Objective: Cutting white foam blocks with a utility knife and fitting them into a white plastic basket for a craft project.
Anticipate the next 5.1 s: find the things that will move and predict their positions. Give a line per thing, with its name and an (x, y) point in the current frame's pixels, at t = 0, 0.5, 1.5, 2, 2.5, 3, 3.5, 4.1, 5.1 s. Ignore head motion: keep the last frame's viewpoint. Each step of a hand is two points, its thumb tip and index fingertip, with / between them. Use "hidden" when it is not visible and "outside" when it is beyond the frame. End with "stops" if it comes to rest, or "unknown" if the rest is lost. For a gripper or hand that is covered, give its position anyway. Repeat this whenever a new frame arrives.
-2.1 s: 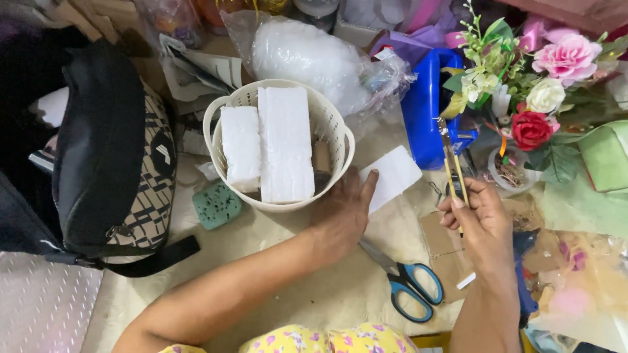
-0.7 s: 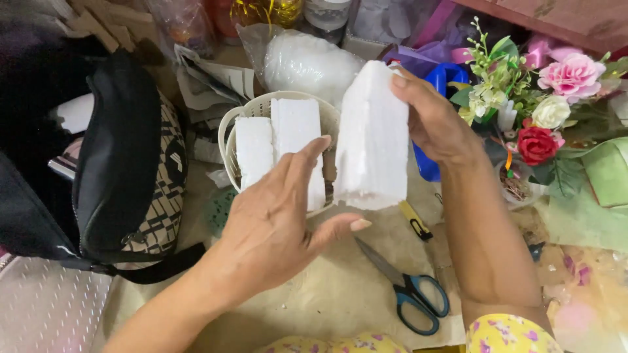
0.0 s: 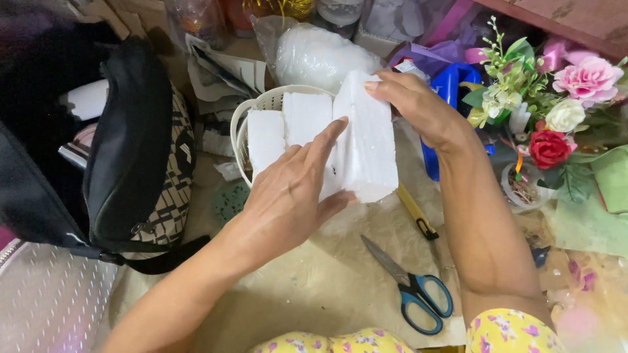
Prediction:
white foam block: (365, 137) (362, 137) (369, 189) (364, 189) (358, 188) (351, 191) (351, 191) (343, 186) (355, 131)
yellow utility knife: (413, 209) (413, 209) (413, 209) (407, 190) (432, 184) (447, 201) (477, 211) (528, 200) (494, 159)
blue-handled scissors: (410, 284) (410, 284) (410, 284) (410, 284) (410, 284) (417, 288) (419, 279) (436, 188) (436, 188)
left hand: (351, 196)/(341, 122) (347, 206)/(338, 117) (358, 210)/(365, 168) (363, 247)/(354, 182) (338, 227)/(344, 177) (393, 265)/(408, 248) (404, 259)/(407, 258) (391, 206)/(409, 183) (319, 158)/(339, 100)
right hand: (370, 85)/(376, 70) (364, 83)/(365, 74) (381, 159)/(380, 166) (409, 210)/(415, 189) (439, 209)/(438, 195) (443, 224)/(451, 213) (461, 237)/(457, 234) (498, 217)/(495, 212) (492, 181)/(483, 170)

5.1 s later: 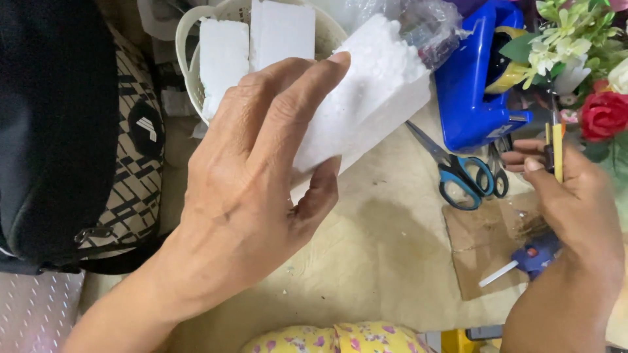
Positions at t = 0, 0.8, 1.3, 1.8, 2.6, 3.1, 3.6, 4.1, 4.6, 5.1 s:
white foam block: (358, 103) (383, 144) (384, 157) (376, 168) (355, 21) (349, 7) (356, 20) outside (369, 9) outside
yellow utility knife: (555, 147) (575, 173) (449, 194) (455, 170) (576, 78) outside hidden hidden hidden (454, 55)
white plastic basket with foam: (263, 54) (263, 54) (263, 54) (263, 54) (263, 54) (263, 54) (263, 54) (263, 54) (263, 54) (271, 73)
left hand: (306, 152)/(333, 67) (349, 205)/(373, 127) (371, 200)/(375, 156) (352, 226)/(351, 170) (366, 94)/(314, 18) (390, 83)/(323, 21) (313, 150)/(297, 99) (327, 195)/(307, 130) (293, 130)/(278, 64) (340, 178)/(318, 122)
right hand: (527, 161)/(517, 146) (538, 182)/(528, 163) (451, 220)/(447, 190) (452, 198)/(447, 186) (485, 107)/(482, 82) outside/(378, 24) (379, 19)/outside (409, 21)/outside (385, 32)/outside (450, 16)/outside

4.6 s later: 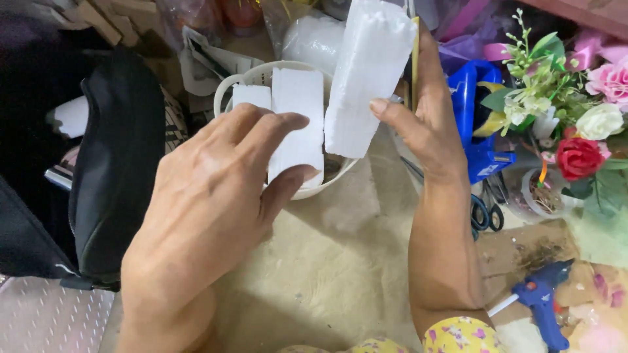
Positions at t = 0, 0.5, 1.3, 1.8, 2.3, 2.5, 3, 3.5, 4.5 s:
white foam block: (368, 76) (409, 64) (374, 75) (356, 110) (351, 113) (353, 114) (365, 125) (386, 112) (350, 127)
yellow utility knife: (415, 54) (427, 118) (416, 69) (468, 53) (414, 66) (416, 67) (426, 80) (459, 80) (416, 78)
left hand: (309, 172)/(299, 125) (346, 210)/(327, 163) (338, 167)/(308, 96) (325, 170)/(323, 85) (325, 176)/(323, 87) (322, 178)/(324, 84) (326, 190)/(335, 92) (308, 169)/(286, 81) (280, 167)/(292, 97)
right hand: (379, 99)/(404, 16) (430, 84)/(436, 29) (392, 81)/(412, 29) (434, 69)/(437, 49) (411, 82)/(403, 103) (405, 84)/(391, 86) (419, 105)/(401, 80) (451, 92)/(437, 76) (406, 106)/(398, 62)

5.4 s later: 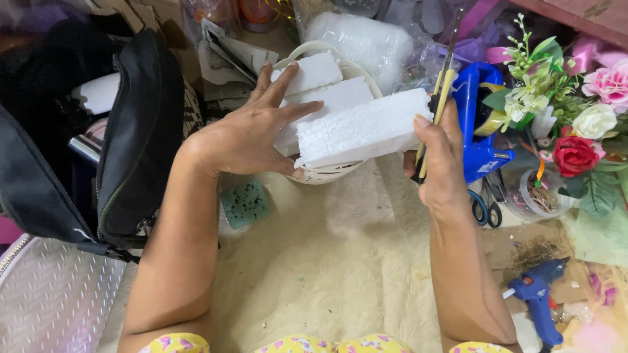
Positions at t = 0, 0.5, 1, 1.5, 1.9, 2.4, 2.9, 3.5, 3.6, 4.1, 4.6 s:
white foam block: (364, 128) (369, 124) (365, 115) (352, 123) (346, 132) (340, 130) (336, 134) stops
yellow utility knife: (441, 98) (449, 92) (443, 89) (421, 86) (414, 91) (406, 88) (404, 99) (404, 112) stops
white plastic basket with foam: (322, 114) (321, 113) (319, 114) (316, 126) stops
left hand: (293, 177)/(320, 105) (293, 176)/(321, 107) (293, 183)/(316, 90) (306, 172)/(313, 93) (293, 160)/(301, 104) (299, 159)/(296, 102) (291, 163)/(299, 109) (288, 157)/(297, 102) (290, 155)/(296, 100) (296, 156)/(299, 99) (297, 186)/(302, 78)
right hand: (420, 120)/(421, 93) (431, 112)/(431, 93) (426, 100)/(431, 69) (412, 109)/(402, 81) (405, 125)/(394, 99) (400, 122)/(387, 114) (393, 127)/(390, 126) (396, 145)/(381, 115) (398, 140)/(381, 116) (397, 137)/(385, 129) (381, 157)/(385, 113)

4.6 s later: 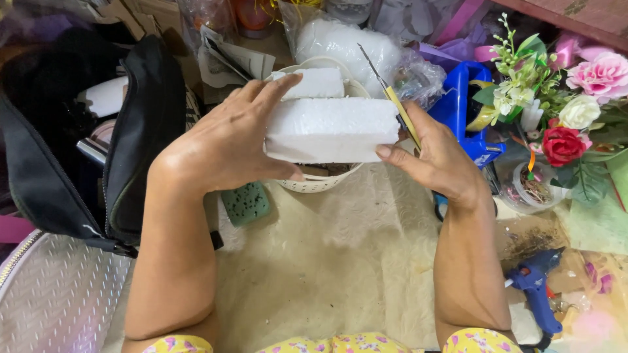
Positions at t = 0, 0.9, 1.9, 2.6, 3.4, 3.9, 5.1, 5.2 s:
white foam block: (332, 130) (407, 208) (374, 192) stops
yellow utility knife: (397, 106) (461, 181) (433, 211) (429, 210) (416, 213) (414, 211) stops
white plastic basket with foam: (314, 124) (310, 104) stops
left hand: (296, 180)/(298, 77) (294, 152)/(292, 84) (372, 210)/(377, 185) (370, 207)/(375, 187) (367, 195)/(374, 188) (361, 197)/(376, 185) stops
right hand: (376, 149)/(379, 108) (454, 223)/(444, 178) (440, 235)/(437, 209) (431, 236)/(431, 213) (427, 238)/(424, 216) (426, 239)/(422, 214) (423, 235)/(421, 215) (426, 241)/(425, 216)

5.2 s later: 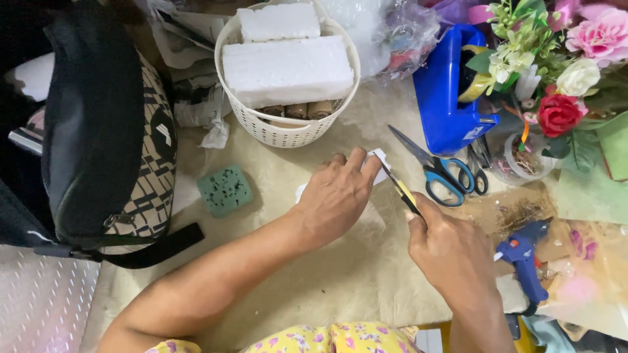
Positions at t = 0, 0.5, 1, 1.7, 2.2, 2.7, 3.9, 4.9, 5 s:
white foam block: (358, 174) (356, 173) (359, 173) (357, 173) (359, 167) (342, 179) (354, 166) (361, 158) (362, 158)
yellow utility knife: (402, 190) (410, 195) (400, 195) (397, 199) (387, 197) (399, 203) (386, 197) (397, 186) (395, 185)
left hand: (348, 181)/(365, 170) (348, 179)/(366, 170) (350, 177)/(365, 176) (355, 180)/(364, 170) (364, 181)/(360, 159) (372, 188)/(379, 165) (362, 190)/(349, 154) (361, 181)/(356, 145) (361, 179)/(356, 140)
right hand: (418, 222)/(416, 196) (424, 226)/(421, 198) (411, 225)/(413, 200) (409, 227)/(410, 202) (396, 223)/(396, 198) (411, 221)/(403, 198) (397, 219)/(393, 197) (409, 211)/(404, 189) (404, 209)/(401, 188)

